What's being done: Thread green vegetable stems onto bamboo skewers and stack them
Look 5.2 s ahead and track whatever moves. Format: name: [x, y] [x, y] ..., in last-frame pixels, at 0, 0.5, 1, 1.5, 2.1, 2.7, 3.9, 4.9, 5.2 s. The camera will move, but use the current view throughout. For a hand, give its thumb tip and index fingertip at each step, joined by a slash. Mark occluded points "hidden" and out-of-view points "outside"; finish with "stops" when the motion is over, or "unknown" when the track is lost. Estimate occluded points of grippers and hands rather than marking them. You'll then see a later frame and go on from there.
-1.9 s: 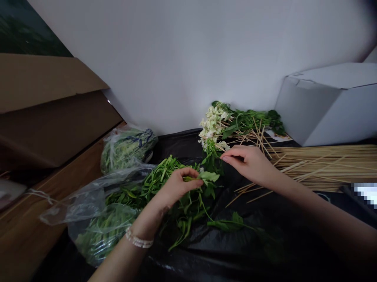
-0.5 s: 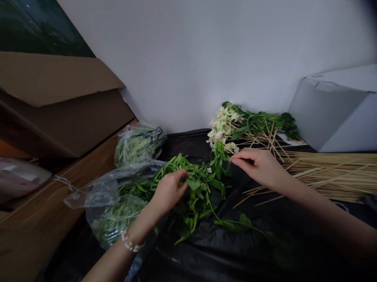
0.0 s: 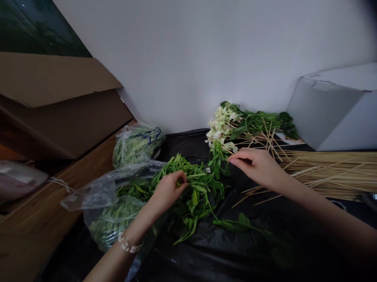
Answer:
bunch of loose leafy greens: [191, 196] [191, 196] [191, 196] [191, 196] [193, 187] [201, 199] [201, 199] [198, 185] [206, 207]
handful of yellowish wilted leaves: [179, 183] [187, 182] [158, 169] [152, 164] hidden hidden [158, 164] [173, 176] [212, 250]
left hand: [189, 183]/[187, 184] [192, 181]/[191, 185] [160, 151]/[155, 160] [177, 173]/[167, 161] [185, 181]/[181, 165] [172, 183]/[173, 178] [171, 161]/[164, 166] [174, 181]/[175, 177] [217, 262]/[217, 244]

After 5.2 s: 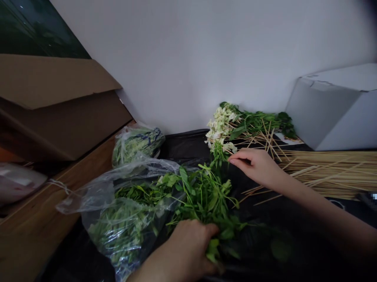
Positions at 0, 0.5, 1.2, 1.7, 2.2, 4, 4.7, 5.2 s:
handful of yellowish wilted leaves: [212, 251] [186, 171] [165, 160] [198, 189] [203, 193] hidden hidden hidden
left hand: [217, 263]/[218, 245] [187, 174]/[189, 173] [175, 155]/[171, 156] [205, 194]/[210, 195] [207, 196]/[206, 197] [125, 260]/[129, 252] [170, 193]/[172, 196] [182, 169]/[184, 168]

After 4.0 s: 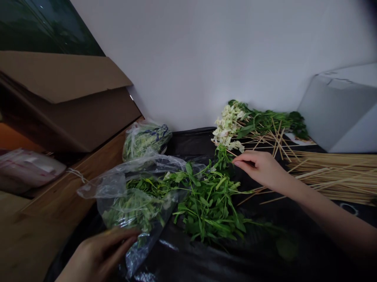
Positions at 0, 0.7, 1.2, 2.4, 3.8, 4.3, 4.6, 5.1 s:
bunch of loose leafy greens: [209, 205] [209, 205] [209, 205] [209, 205] [209, 205] [209, 205] [209, 205] [217, 203]
thin green stem scrap: hidden hidden [189, 168] [196, 153] [184, 183] hidden hidden hidden
left hand: [136, 243]/[140, 237] [178, 186]/[179, 189] [190, 163]/[191, 163] [198, 155]/[196, 158] [184, 187]/[181, 190] unknown

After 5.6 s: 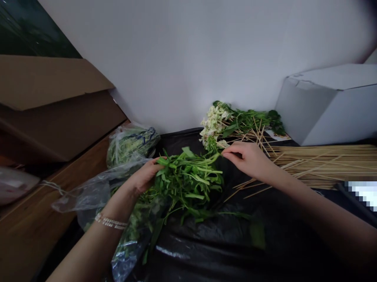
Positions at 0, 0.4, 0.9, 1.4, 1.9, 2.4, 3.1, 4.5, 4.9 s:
bamboo skewer with green stems: [214, 149] [215, 150] [215, 147] [218, 138] [200, 164] [199, 165] stops
leafy green stem: hidden hidden hidden [183, 157] [182, 166] [183, 168] [184, 168] [185, 168] [189, 168]
left hand: [173, 168]/[175, 162] [164, 162]/[167, 159] [195, 182]/[197, 182] [181, 156]/[186, 150] [182, 164]/[185, 160] [183, 166]/[181, 165] [182, 163]/[185, 160] [183, 164]/[184, 164] [187, 166]/[188, 166]
right hand: [225, 154]/[222, 157] [224, 155]/[221, 158] [225, 153]/[222, 157] [231, 145]/[226, 144] [220, 165]/[210, 165] [219, 166]/[209, 166] [219, 166]/[209, 166] [217, 167]/[209, 167] [214, 170]/[208, 174]

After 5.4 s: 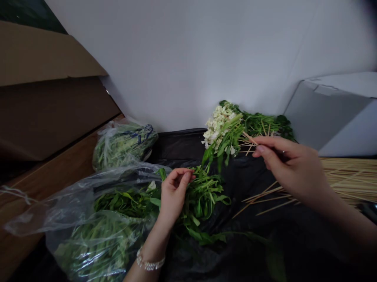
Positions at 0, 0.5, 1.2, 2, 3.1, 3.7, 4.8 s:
bamboo skewer with green stems: [237, 131] [233, 136] [209, 174] [208, 175] [209, 172] [236, 131] [232, 133]
leafy green stem: hidden hidden [185, 174] [190, 175] [197, 170] hidden hidden
left hand: [192, 173]/[191, 172] [207, 191]/[209, 190] [185, 172]/[184, 166] [188, 174]/[188, 169] [192, 176]/[192, 172] [198, 183]/[206, 170] [212, 191]/[214, 188]
right hand: [260, 148]/[250, 141] [257, 151]/[247, 148] [238, 177]/[227, 180] [232, 180]/[223, 183] [235, 176]/[225, 178] [257, 149]/[248, 143] [255, 151]/[246, 146]

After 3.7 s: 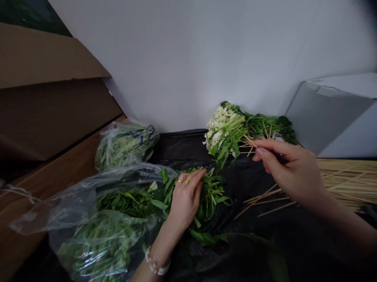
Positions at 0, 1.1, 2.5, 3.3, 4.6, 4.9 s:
bamboo skewer with green stems: [238, 132] [234, 134] [208, 176] [208, 177] [236, 133] [236, 134]
left hand: [200, 183]/[208, 171] [214, 191]/[216, 189] [189, 174]/[190, 167] [196, 178]/[195, 176] [203, 190]/[206, 186] [202, 187]/[206, 186]
right hand: [259, 149]/[250, 143] [257, 151]/[248, 146] [235, 181]/[223, 180] [235, 181]/[223, 182] [258, 149]/[249, 145] [258, 149]/[249, 146]

